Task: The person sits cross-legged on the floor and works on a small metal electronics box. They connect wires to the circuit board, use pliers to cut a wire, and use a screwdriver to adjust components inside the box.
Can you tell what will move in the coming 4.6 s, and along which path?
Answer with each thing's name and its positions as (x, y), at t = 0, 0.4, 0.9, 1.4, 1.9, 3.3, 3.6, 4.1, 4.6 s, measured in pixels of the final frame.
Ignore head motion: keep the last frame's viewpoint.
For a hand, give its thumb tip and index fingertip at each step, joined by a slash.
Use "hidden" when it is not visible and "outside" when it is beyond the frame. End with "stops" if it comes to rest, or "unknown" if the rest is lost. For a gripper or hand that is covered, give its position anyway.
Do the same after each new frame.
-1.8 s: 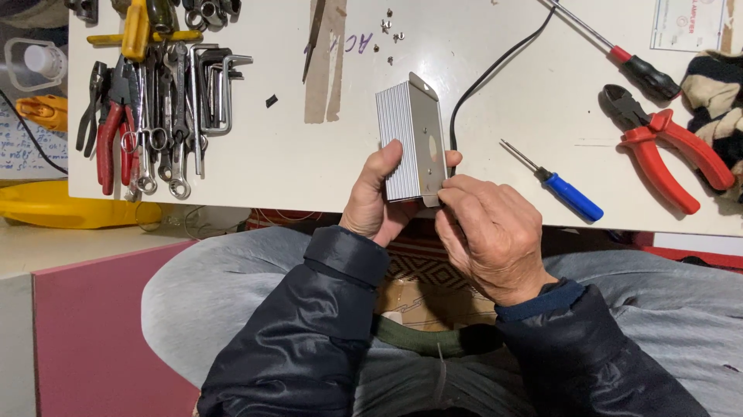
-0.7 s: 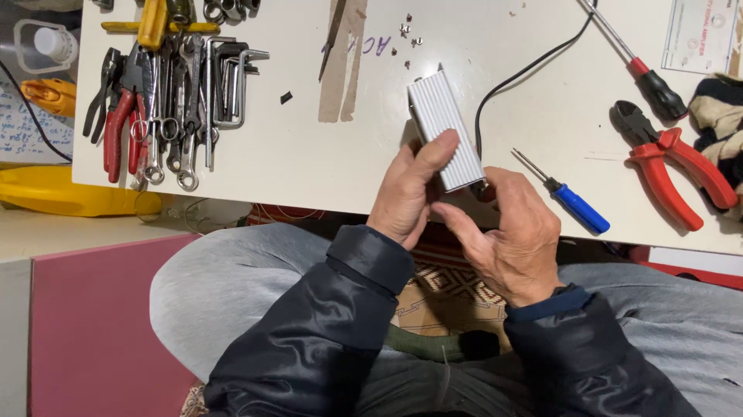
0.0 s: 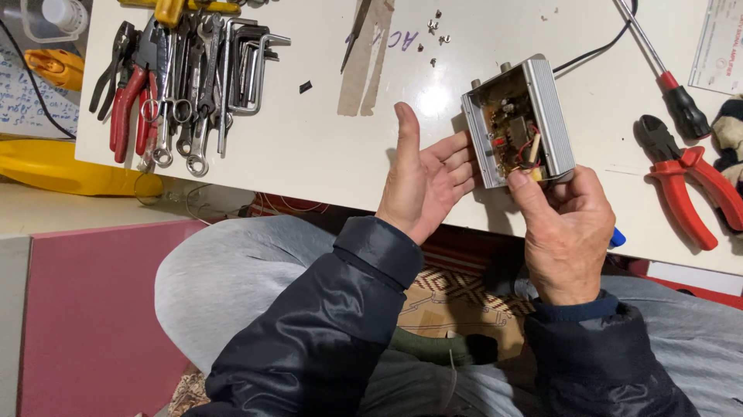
silver metal electronics box with black cord: (518, 125) (533, 124) (540, 124) (548, 122) (544, 120) (529, 121) (508, 127) (499, 140) (502, 145)
left hand: (394, 115)/(487, 130) (380, 112)/(472, 115) (445, 108)/(454, 71) (378, 77)/(356, 37) (396, 136)/(367, 30) (422, 84)/(407, 49) (468, 156)/(465, 146) (471, 159)/(475, 160) (466, 155)/(481, 165)
right hand: (518, 181)/(534, 171) (538, 177)/(544, 169) (546, 178)/(554, 169) (555, 178)/(563, 171) (553, 176)/(562, 169) (546, 174)/(561, 192) (538, 170)/(532, 169) (556, 167)/(535, 168) (566, 168)/(559, 154)

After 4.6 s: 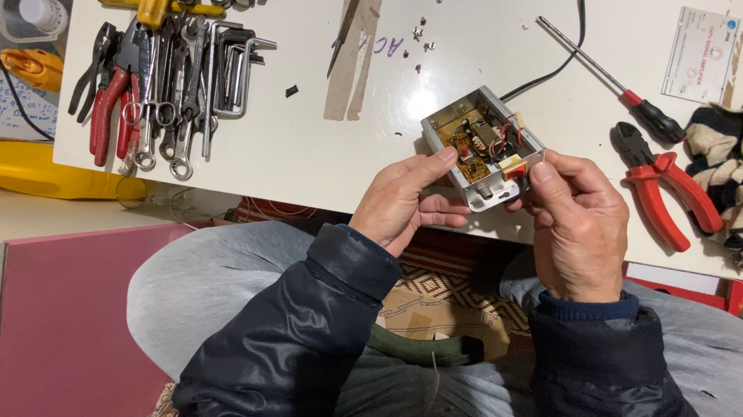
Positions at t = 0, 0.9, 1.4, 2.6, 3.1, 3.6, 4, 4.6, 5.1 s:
left hand: (446, 156)/(461, 167) (446, 161)/(459, 160) (448, 165)/(459, 168) (450, 172)/(437, 139) (455, 176)/(440, 138) (457, 179)/(437, 141) (465, 191)/(433, 139) (465, 199)/(429, 128) (468, 203)/(439, 130)
right hand: (543, 170)/(537, 156) (528, 179)/(528, 162) (529, 182)/(529, 165) (503, 190)/(536, 156) (508, 195)/(538, 163) (510, 196)/(538, 169) (505, 196)/(533, 168) (500, 197)/(524, 172) (502, 200)/(526, 173)

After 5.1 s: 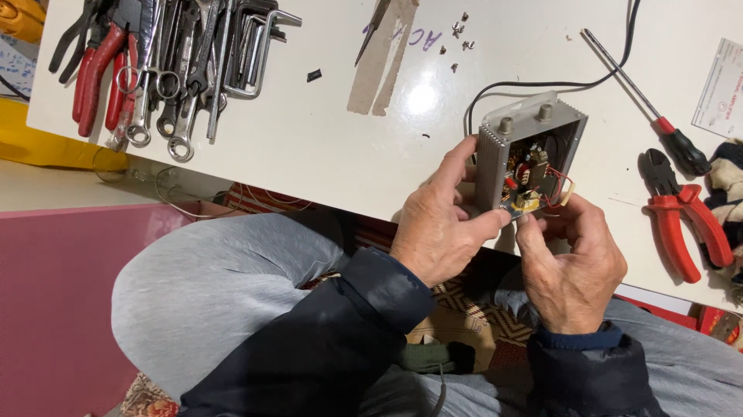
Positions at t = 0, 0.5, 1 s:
silver metal electronics box with black cord: (528, 156) (508, 153) (486, 155)
left hand: (497, 220)/(474, 139) (505, 201)/(454, 146) (464, 188)/(460, 162)
right hand: (528, 219)/(556, 195) (530, 214)/(554, 183) (503, 216)/(526, 188)

